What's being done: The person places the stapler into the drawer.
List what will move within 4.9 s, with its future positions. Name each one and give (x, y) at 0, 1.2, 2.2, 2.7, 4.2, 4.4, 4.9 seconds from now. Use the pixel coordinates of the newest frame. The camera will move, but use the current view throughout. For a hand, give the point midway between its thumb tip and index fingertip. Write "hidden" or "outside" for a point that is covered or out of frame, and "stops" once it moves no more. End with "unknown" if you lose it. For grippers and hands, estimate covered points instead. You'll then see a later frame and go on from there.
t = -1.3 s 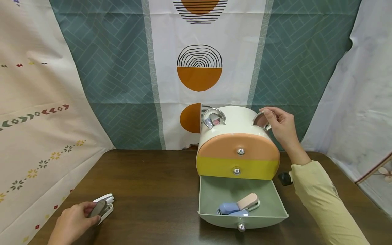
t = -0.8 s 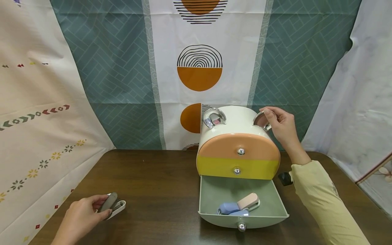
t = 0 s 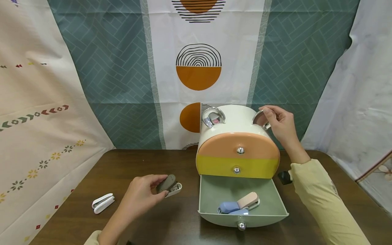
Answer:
dark gray-green stapler: (168, 186) (227, 191) (230, 193) stops
left hand: (165, 186) (225, 192) (230, 196) (229, 196) (151, 186) (133, 188) (104, 195)

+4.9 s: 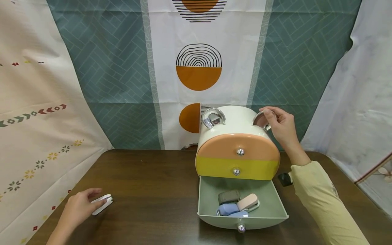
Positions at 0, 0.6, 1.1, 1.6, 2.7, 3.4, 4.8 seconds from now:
white stapler: (102, 204) (100, 205) (103, 203) (130, 193) (207, 193) (215, 201) (223, 200)
left hand: (102, 196) (97, 205) (100, 203) (127, 193) (203, 192) (214, 200) (215, 204)

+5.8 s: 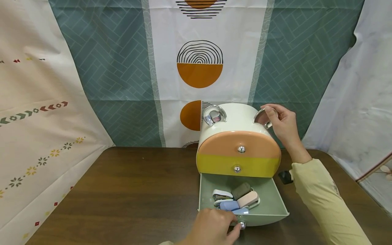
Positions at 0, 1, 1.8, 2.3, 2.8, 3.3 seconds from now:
green drawer with silver knob: (243, 208) (243, 207) (241, 200) (238, 191) (237, 185) (237, 183)
left hand: (236, 226) (237, 233) (235, 220) (232, 206) (232, 197) (231, 192)

